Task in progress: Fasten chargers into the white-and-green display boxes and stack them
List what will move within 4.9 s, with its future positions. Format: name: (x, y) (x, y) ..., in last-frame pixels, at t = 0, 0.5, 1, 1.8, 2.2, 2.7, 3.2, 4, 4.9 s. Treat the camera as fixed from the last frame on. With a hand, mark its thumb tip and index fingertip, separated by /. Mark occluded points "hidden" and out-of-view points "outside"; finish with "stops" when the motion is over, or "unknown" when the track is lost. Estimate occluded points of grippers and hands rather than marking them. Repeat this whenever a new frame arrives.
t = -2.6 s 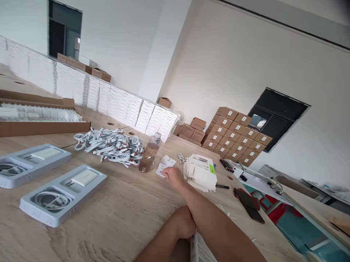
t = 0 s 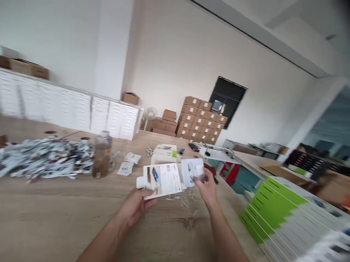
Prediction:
white-and-green display box: (162, 180) (170, 177) (177, 184) (163, 216) (161, 221) (161, 226) (159, 225) (161, 185) (324, 180)
plastic tray with charger and cable: (192, 172) (185, 168) hidden hidden hidden hidden hidden hidden hidden
left hand: (155, 193)/(155, 184) (160, 193)/(154, 177) (153, 181)/(157, 176) (160, 187)/(158, 181) (163, 194)/(162, 189) (164, 198)/(163, 189) (161, 196)/(161, 189) (150, 178)/(143, 175) (158, 189)/(153, 182)
right hand: (194, 179)/(202, 170) (191, 180)/(194, 168) (191, 179)/(195, 167) (181, 182)/(175, 180) (176, 189)/(174, 188) (172, 198)/(171, 198) (173, 197)/(171, 197) (167, 196)/(172, 176) (322, 198)/(319, 178)

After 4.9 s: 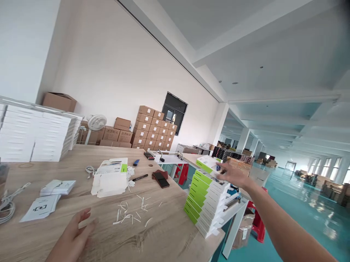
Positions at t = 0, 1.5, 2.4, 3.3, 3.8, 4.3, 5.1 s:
white-and-green display box: (211, 165) (214, 175) stops
white-and-green display box: (112, 168) outside outside outside outside outside outside
left hand: (98, 217)/(92, 211) (66, 238)/(83, 219) (88, 255)/(99, 242) (100, 242)/(107, 231) (100, 238)/(105, 220) (99, 232)/(101, 216) (100, 246)/(106, 235)
right hand: (215, 176)/(215, 164) (93, 252)/(90, 229) (111, 248)/(114, 240) (117, 230)/(116, 228) (120, 221)/(122, 218) (117, 229)/(112, 221) (134, 192)/(133, 189)

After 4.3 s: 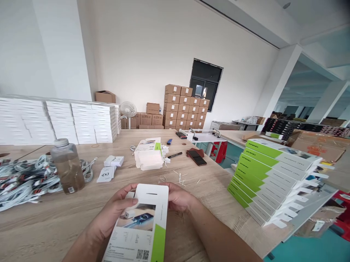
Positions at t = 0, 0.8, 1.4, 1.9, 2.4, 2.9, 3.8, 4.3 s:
white-and-green display box: (138, 228) (135, 231) (125, 241) (128, 246) (127, 247) (133, 246) stops
white plastic hang tab: hidden hidden (167, 172) (143, 194) (147, 194) stops
left hand: (141, 200)/(142, 186) (145, 210)/(149, 201) (143, 213)/(150, 201) (143, 192)/(146, 203) (148, 194)/(151, 205) (149, 199)/(143, 214) (148, 198)/(149, 214) (149, 197)/(147, 214)
right hand: (156, 200)/(152, 192) (170, 167)/(168, 165) (173, 170)/(173, 171) (152, 191)/(144, 195) (152, 188)/(151, 191) (151, 192)/(150, 194) stops

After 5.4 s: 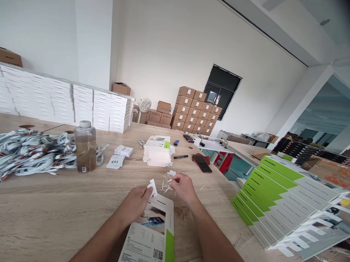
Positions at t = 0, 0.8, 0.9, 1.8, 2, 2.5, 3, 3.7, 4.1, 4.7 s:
white-and-green display box: (149, 233) (149, 233) (149, 233) (145, 223) (149, 220) (151, 220) (156, 220) (155, 219) (153, 219) (151, 215)
left hand: (154, 186)/(150, 202) (155, 182)/(155, 195) (156, 182)/(156, 194) (144, 190)/(145, 185) (145, 189)/(148, 181) (147, 186)/(152, 180) (153, 187)/(155, 180) (156, 191)/(155, 183) (155, 186)/(155, 182) (154, 185)/(155, 183)
right hand: (173, 183)/(172, 185) (158, 184)/(156, 184) (158, 184)/(156, 185) (162, 187)/(155, 190) (164, 185)/(156, 190) (164, 187)/(158, 191) (163, 185)/(156, 188) (163, 188)/(163, 172) (163, 187)/(165, 176) (161, 186)/(164, 177)

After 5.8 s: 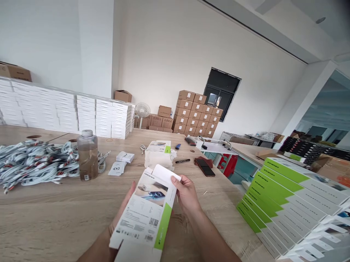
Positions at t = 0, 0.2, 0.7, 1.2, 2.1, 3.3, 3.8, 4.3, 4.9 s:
white-and-green display box: (146, 211) (146, 211) (151, 203) (152, 196) (146, 224) (144, 227) (145, 227) (141, 219) (150, 230)
left hand: (138, 179)/(164, 188) (139, 180)/(165, 192) (150, 187)/(158, 188) (147, 180)/(133, 164) (150, 187)/(152, 188) (152, 193)/(154, 194) (152, 192)/(153, 183) (143, 182)/(142, 179) (154, 199)/(156, 193)
right hand: (172, 177)/(173, 180) (167, 183)/(169, 176) (168, 182)/(164, 182) (166, 184)/(166, 170) (166, 186)/(165, 184) (164, 190)/(162, 190) (162, 194)/(167, 201) (164, 190)/(155, 189) (161, 195)/(162, 198)

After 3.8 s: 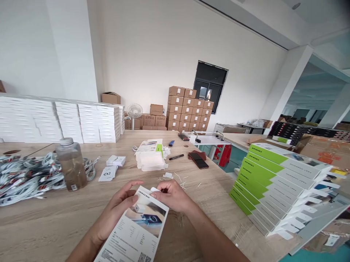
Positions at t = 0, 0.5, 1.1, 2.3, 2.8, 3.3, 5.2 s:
white-and-green display box: (136, 229) (130, 222) (140, 231) hidden (142, 223) (144, 190) (113, 215)
small white leaflet: (108, 173) (108, 173) (108, 173) (108, 173) (104, 178) (136, 167) hidden
left hand: (140, 194)/(142, 184) (130, 185)/(130, 182) (142, 200)/(145, 194) unknown
right hand: (152, 194)/(158, 200) (152, 190)/(144, 189) (150, 195)/(153, 197) (108, 186)/(106, 183) (103, 179)/(106, 183) (138, 164)/(140, 161) unknown

